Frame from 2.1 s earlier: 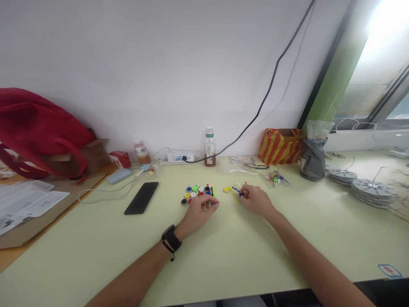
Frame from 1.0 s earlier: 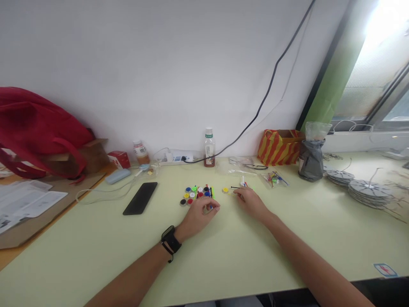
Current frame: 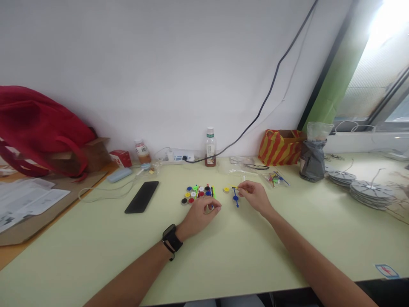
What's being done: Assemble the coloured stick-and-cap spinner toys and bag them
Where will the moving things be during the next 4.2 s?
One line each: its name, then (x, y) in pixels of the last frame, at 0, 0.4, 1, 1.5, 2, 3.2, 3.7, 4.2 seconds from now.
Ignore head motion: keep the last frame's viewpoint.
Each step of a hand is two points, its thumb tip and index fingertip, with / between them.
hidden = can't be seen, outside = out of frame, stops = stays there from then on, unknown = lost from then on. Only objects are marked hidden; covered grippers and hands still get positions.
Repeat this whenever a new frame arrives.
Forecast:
yellow plastic stick: (236, 188) (230, 192) (235, 189) (225, 206) (225, 207) (224, 200) (224, 203) (224, 210)
yellow round cap: (226, 189) (226, 189) (226, 189) (223, 200) (219, 214) (218, 201) (220, 205) (224, 205)
left hand: (219, 208)/(221, 210) (220, 209)/(222, 211) (221, 209)/(222, 212) (220, 211)/(223, 202) (223, 218)/(221, 214) (222, 207)/(224, 199) (222, 208)/(223, 205) (225, 209)/(226, 204)
right hand: (236, 188)/(239, 190) (233, 192)/(232, 191) (241, 191)/(237, 190) (237, 204)/(232, 205) (234, 204)/(230, 211) (226, 204)/(222, 205) (227, 200)/(227, 198) (229, 196)/(227, 184)

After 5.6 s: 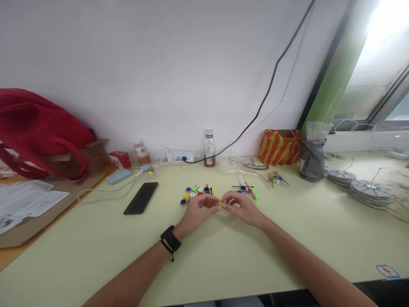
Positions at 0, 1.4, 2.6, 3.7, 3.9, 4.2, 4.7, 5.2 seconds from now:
yellow plastic stick: (221, 202) (234, 206) stops
yellow round cap: (220, 202) (234, 206) stops
clear plastic bag: (238, 171) (238, 171) (238, 171) (223, 162) (224, 165) (222, 166) (221, 169) (217, 167)
left hand: (222, 208)/(220, 202) (215, 201)/(215, 198) (218, 194)/(218, 196) (221, 173)/(219, 174) (217, 170)/(215, 172) (212, 163)/(210, 169) (213, 166)/(210, 171) (213, 166)/(214, 169)
right hand: (221, 205)/(222, 205) (239, 193)/(240, 183) (246, 187)/(244, 183) (228, 153)/(227, 153) (232, 153)/(231, 153) (234, 151)/(234, 147) (227, 153)/(228, 154) (222, 158)/(221, 153)

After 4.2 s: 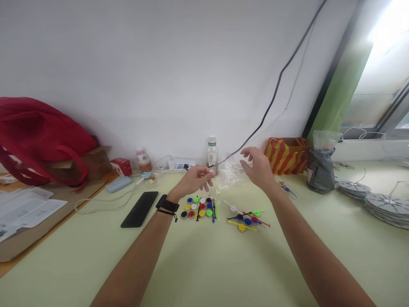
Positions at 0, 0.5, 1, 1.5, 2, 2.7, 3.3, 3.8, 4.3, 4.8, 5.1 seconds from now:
left hand: (217, 174)/(214, 181) (217, 178)/(214, 182) (218, 177)/(218, 181) (219, 179)/(223, 174) (227, 189)/(232, 181) (217, 186)/(221, 170) (214, 185)/(212, 186) (215, 178)/(216, 178) (216, 179)/(215, 179) (214, 176)/(216, 176) (215, 174)/(218, 175)
right hand: (240, 161)/(240, 157) (233, 164)/(233, 164) (227, 169)/(226, 163) (230, 189)/(221, 184) (242, 212)/(219, 192) (242, 198)/(219, 174) (254, 167)/(225, 160) (250, 171)/(224, 164) (246, 171)/(222, 165) (250, 172)/(222, 167) (252, 171)/(220, 169)

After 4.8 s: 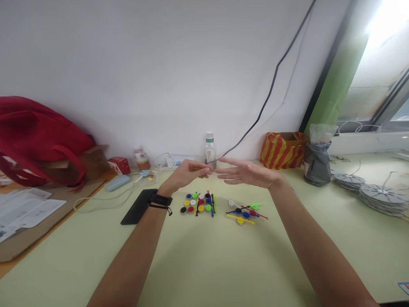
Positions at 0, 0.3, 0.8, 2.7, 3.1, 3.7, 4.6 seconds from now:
white spinner toy: (231, 202) (231, 202) (231, 202) (232, 165) (222, 175) (214, 185) hidden
clear plastic bag: (220, 171) (222, 172) (219, 172) (204, 194) (205, 194) (207, 194) (224, 181)
left hand: (211, 171)/(213, 171) (212, 169)/(216, 171) (227, 180)/(227, 156) (216, 190)/(221, 176) unknown
right hand: (246, 166)/(219, 162) (247, 165)/(217, 164) (229, 158)/(215, 170) (234, 156)/(237, 156) (224, 165)/(224, 167) (229, 177)/(228, 177) (261, 209)/(260, 207)

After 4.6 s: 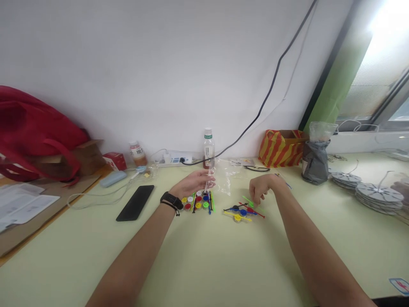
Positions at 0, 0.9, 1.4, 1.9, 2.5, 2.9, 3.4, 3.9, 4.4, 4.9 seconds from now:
green spinner toy: (251, 203) (243, 149) (225, 186) (221, 186) (220, 190) (221, 189) (223, 186) (222, 186) (218, 185) (218, 184)
red spinner toy: (251, 210) (251, 210) (251, 210) (251, 210) (253, 172) (240, 158) (230, 175) (226, 182) (222, 181) (222, 180)
black spinner toy: (235, 208) (235, 208) (235, 208) (235, 208) (235, 208) (235, 208) (235, 208) (235, 208) (235, 208) (245, 192)
right hand: (259, 207)/(257, 204) (248, 149)/(246, 147) (242, 162)/(243, 161) (245, 206)/(243, 204) (255, 166)/(256, 168) (253, 155)/(252, 155) (237, 169)/(235, 169) (235, 163)/(236, 167) (240, 208)/(238, 204) (240, 191)/(237, 189)

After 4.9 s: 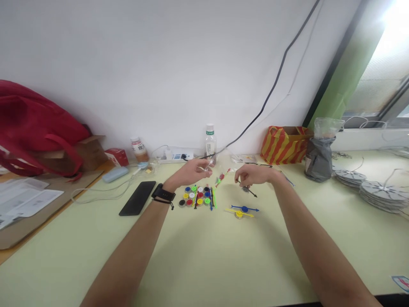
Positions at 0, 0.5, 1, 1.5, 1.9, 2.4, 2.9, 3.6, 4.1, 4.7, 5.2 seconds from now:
yellow plastic stick: (239, 213) (239, 213) (239, 213) (239, 213) (239, 213) (239, 213) (239, 213) (239, 213) (241, 195) (235, 151) (235, 159)
yellow round cap: (239, 214) (239, 214) (239, 214) (239, 214) (239, 214) (239, 214) (239, 214) (239, 214) (241, 195) (234, 155) (235, 159)
blue spinner toy: (245, 209) (245, 209) (245, 209) (245, 209) (245, 209) (245, 209) (245, 209) (245, 209) (251, 200) (232, 157) (236, 164)
green spinner toy: (219, 180) (221, 181) (220, 181) (229, 184) (238, 184) (245, 181) (235, 178) (223, 174) (225, 187) stops
red spinner toy: (222, 177) (225, 178) (223, 177) (232, 181) (242, 178) (242, 177) hidden hidden hidden hidden hidden
black spinner toy: (246, 188) (239, 150) (237, 149) (231, 165) (234, 173) (237, 181) hidden hidden hidden hidden hidden
clear plastic bag: (222, 169) (226, 169) (225, 168) (231, 173) (238, 174) (237, 176) (227, 174) (213, 169) (219, 177) (226, 176) (226, 174)
left hand: (214, 174)/(216, 169) (216, 176)/(218, 171) (216, 175)/(217, 170) (224, 179)/(226, 174) (232, 179)/(232, 174) (233, 187)/(233, 172) (234, 187)/(234, 175) (223, 174)/(219, 171) (230, 184)/(225, 179) (233, 190)/(229, 182) (233, 187)/(229, 180)
right hand: (241, 187)/(238, 186) (245, 143)/(246, 142) (247, 151)/(246, 153) (235, 157)/(235, 160) (236, 157)/(235, 162) (239, 165)/(238, 170) (235, 155)/(233, 157) (238, 219)/(234, 207) (241, 199)/(240, 196) (233, 149)/(234, 147) (238, 154)/(237, 154)

